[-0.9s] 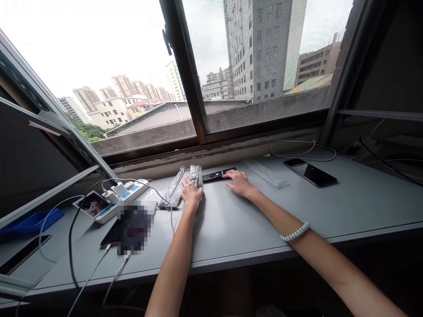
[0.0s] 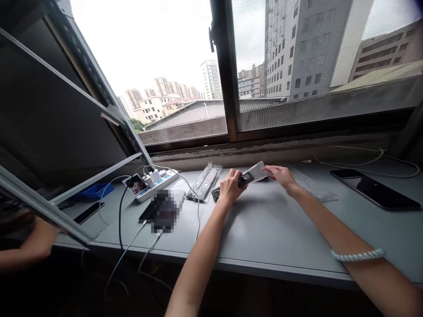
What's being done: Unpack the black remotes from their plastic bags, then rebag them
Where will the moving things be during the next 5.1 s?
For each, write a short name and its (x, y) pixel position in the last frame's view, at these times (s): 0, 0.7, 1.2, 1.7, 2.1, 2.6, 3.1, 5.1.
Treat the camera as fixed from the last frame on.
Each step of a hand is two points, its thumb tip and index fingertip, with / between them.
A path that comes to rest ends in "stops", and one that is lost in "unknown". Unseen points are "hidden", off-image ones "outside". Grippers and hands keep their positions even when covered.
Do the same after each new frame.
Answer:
black remote control: (231, 185) (239, 192) (242, 189) (242, 184) (240, 181) (252, 178) (257, 175) (251, 179)
clear plastic bag: (239, 180) (243, 190) (245, 187) (244, 183) (241, 180) (242, 181) (242, 181) (198, 165)
left hand: (246, 185)/(242, 176) (261, 193)/(252, 185) (259, 189)/(254, 180) (257, 187)/(255, 175) (254, 183)/(253, 173) (250, 185)/(248, 175) (247, 186)/(244, 176) (211, 171)/(219, 169)
right hand: (266, 165)/(261, 170) (262, 181)/(261, 181) (264, 180)/(271, 188) (262, 181)/(266, 185) (260, 177)/(262, 180) (273, 171)/(272, 170) (276, 168)/(278, 168) (261, 185)/(261, 176)

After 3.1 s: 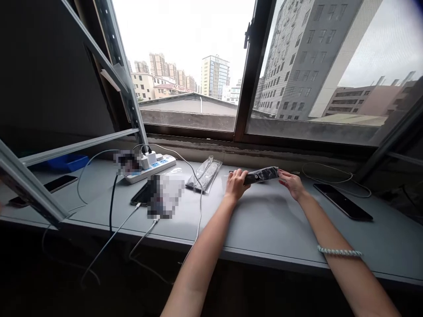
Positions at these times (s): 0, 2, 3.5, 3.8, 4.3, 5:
black remote control: (259, 175) (254, 178) (252, 181) stops
clear plastic bag: (250, 178) (209, 154) (259, 179) (285, 173) (296, 186) (300, 189)
left hand: (247, 184)/(247, 175) (218, 164)/(223, 163) (257, 181)/(255, 182) (246, 174)/(245, 167) (247, 181)/(248, 180) (224, 178)/(217, 168)
right hand: (277, 172)/(277, 173) (262, 185)/(261, 177) (261, 178)/(263, 181) (292, 167)/(292, 167) (302, 180)/(302, 178) (290, 175)/(288, 174)

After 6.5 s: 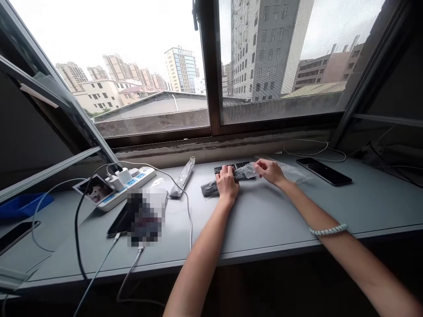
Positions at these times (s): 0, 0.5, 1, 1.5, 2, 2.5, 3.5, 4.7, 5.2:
black remote control: (224, 183) (224, 185) (226, 182) (226, 184) (226, 186) (226, 183) (244, 167) (263, 165) (251, 174)
clear plastic bag: (230, 180) (231, 181) (231, 180) (230, 182) (231, 184) (230, 182) (227, 173) (215, 163) (220, 164)
left hand: (231, 180)/(234, 172) (233, 182)/(234, 173) (235, 180)/(238, 172) (244, 182)/(240, 174) (252, 186)/(241, 177) (248, 183)/(241, 174) (232, 174)/(226, 168) (217, 165)/(222, 172) (224, 166)/(225, 171)
right hand: (253, 164)/(256, 170) (253, 163)/(245, 170) (248, 174)/(247, 178) (249, 176)/(246, 180) (249, 182)/(246, 183) (247, 178)/(251, 184) (263, 159)/(262, 161) (279, 151)/(273, 155) (262, 161)/(260, 164)

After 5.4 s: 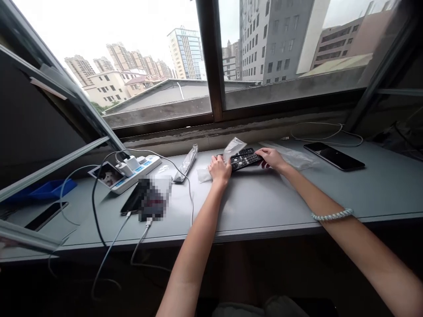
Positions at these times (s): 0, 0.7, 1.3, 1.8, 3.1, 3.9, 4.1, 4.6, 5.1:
clear plastic bag: (223, 158) (240, 161) (239, 165) (275, 151) (287, 155) stops
left hand: (227, 159)/(224, 160) (239, 167)/(237, 160) (247, 168)/(249, 162) (239, 162)/(235, 150) (246, 170)/(238, 159) (199, 182)/(185, 167) (282, 188)/(266, 166) (257, 179)/(237, 155) (249, 172)/(233, 154)
right hand: (256, 153)/(254, 156) (266, 142)/(259, 148) (253, 158)/(252, 157) (279, 144)/(279, 142) (301, 141)/(301, 140) (296, 143)/(295, 141) (294, 138)/(292, 135) (286, 146)/(289, 143) (285, 145)/(285, 142)

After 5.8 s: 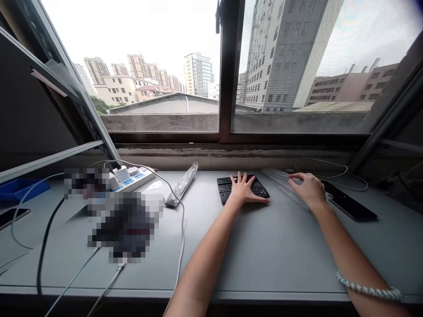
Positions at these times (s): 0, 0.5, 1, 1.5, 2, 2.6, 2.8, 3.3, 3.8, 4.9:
black remote control: (180, 188) (180, 188) (181, 193) (200, 192) (229, 192) (240, 203) (241, 200) (247, 200) (247, 200) (235, 196)
clear plastic bag: (182, 185) (182, 185) (185, 188) (203, 190) (238, 185) (244, 198) (246, 196) (250, 194) (251, 195) (243, 191)
left hand: (271, 203)/(255, 176) (255, 181)/(244, 169) (193, 189)/(189, 181) (210, 189)/(210, 183) (246, 184)/(242, 174) (254, 181)/(252, 173) (236, 183)/(238, 171) (229, 179)/(228, 178) (227, 177)/(222, 181) (258, 195)/(249, 180)
right hand: (291, 180)/(289, 178) (291, 183)/(289, 181) (285, 183)/(282, 181) (273, 185)/(269, 185) (274, 172)/(270, 169) (264, 180)/(258, 178) (263, 179)/(257, 177) (263, 179)/(257, 177) (265, 179)/(259, 176) (272, 175)/(265, 181)

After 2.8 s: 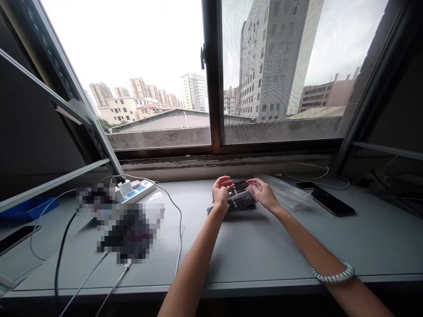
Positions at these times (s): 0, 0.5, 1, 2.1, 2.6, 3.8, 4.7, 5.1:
black remote control: (231, 203) (236, 203) (237, 203) (227, 201) (231, 201) (243, 185) (266, 200) (239, 210)
clear plastic bag: (235, 200) (238, 198) (239, 199) (234, 196) (237, 198) (233, 187) (225, 174) (219, 168)
left hand: (228, 189)/(228, 178) (222, 187)/(220, 185) (220, 184)/(215, 188) (248, 199)/(240, 186) (250, 200)/(246, 187) (229, 193)/(232, 184) (219, 186)/(221, 189) (214, 180)/(219, 185)
right hand: (251, 184)/(246, 183) (251, 185)/(246, 183) (253, 184)/(248, 182) (259, 180)/(254, 186) (253, 191)/(248, 190) (260, 177)/(257, 180) (270, 174)/(267, 175) (249, 191)/(248, 189)

